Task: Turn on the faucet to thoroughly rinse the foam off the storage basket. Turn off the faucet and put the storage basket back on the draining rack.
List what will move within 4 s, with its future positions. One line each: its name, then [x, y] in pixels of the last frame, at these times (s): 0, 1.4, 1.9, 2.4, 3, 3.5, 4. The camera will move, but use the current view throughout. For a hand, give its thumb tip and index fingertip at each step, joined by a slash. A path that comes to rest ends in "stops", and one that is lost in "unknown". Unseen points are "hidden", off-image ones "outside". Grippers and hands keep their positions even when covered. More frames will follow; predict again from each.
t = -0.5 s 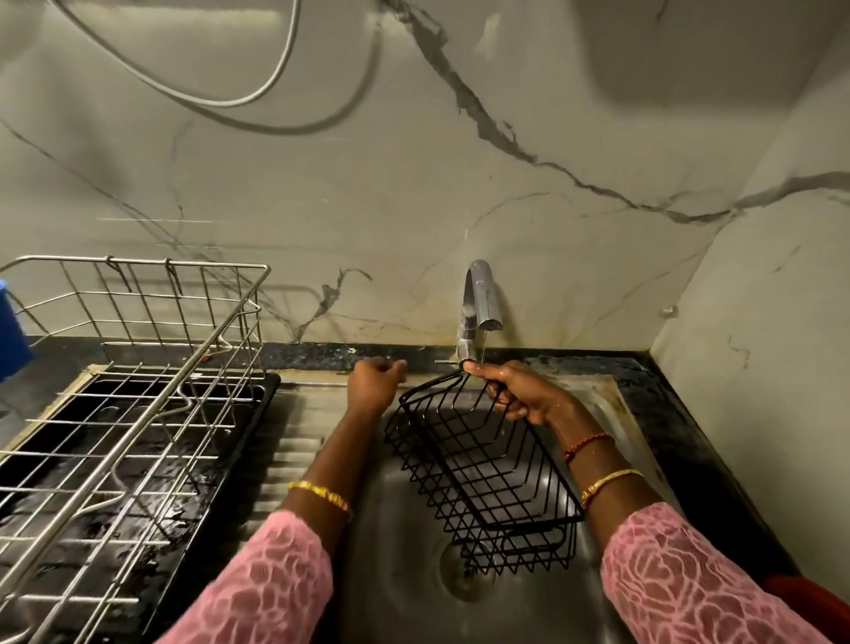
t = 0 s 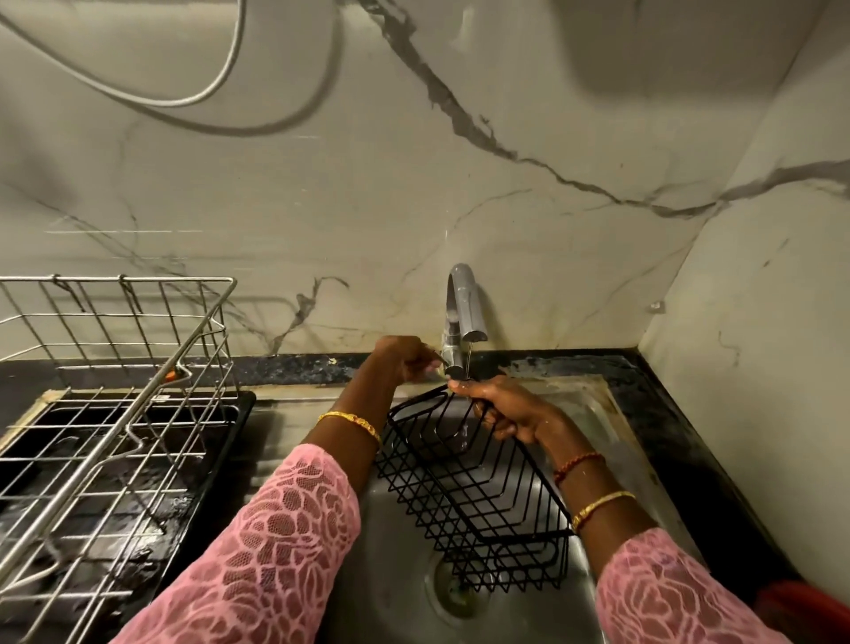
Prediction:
black wire storage basket: [475, 489] [444, 519] [482, 507] [393, 439] outside outside outside
left hand: [424, 357]/[432, 358] [391, 476]/[369, 427] [383, 571]/[341, 506] [268, 460]/[245, 405] outside outside outside
right hand: [450, 384]/[474, 412] [496, 554]/[514, 412] [501, 553]/[572, 428] [390, 421]/[467, 344] outside outside/[16, 509] outside/[52, 515]

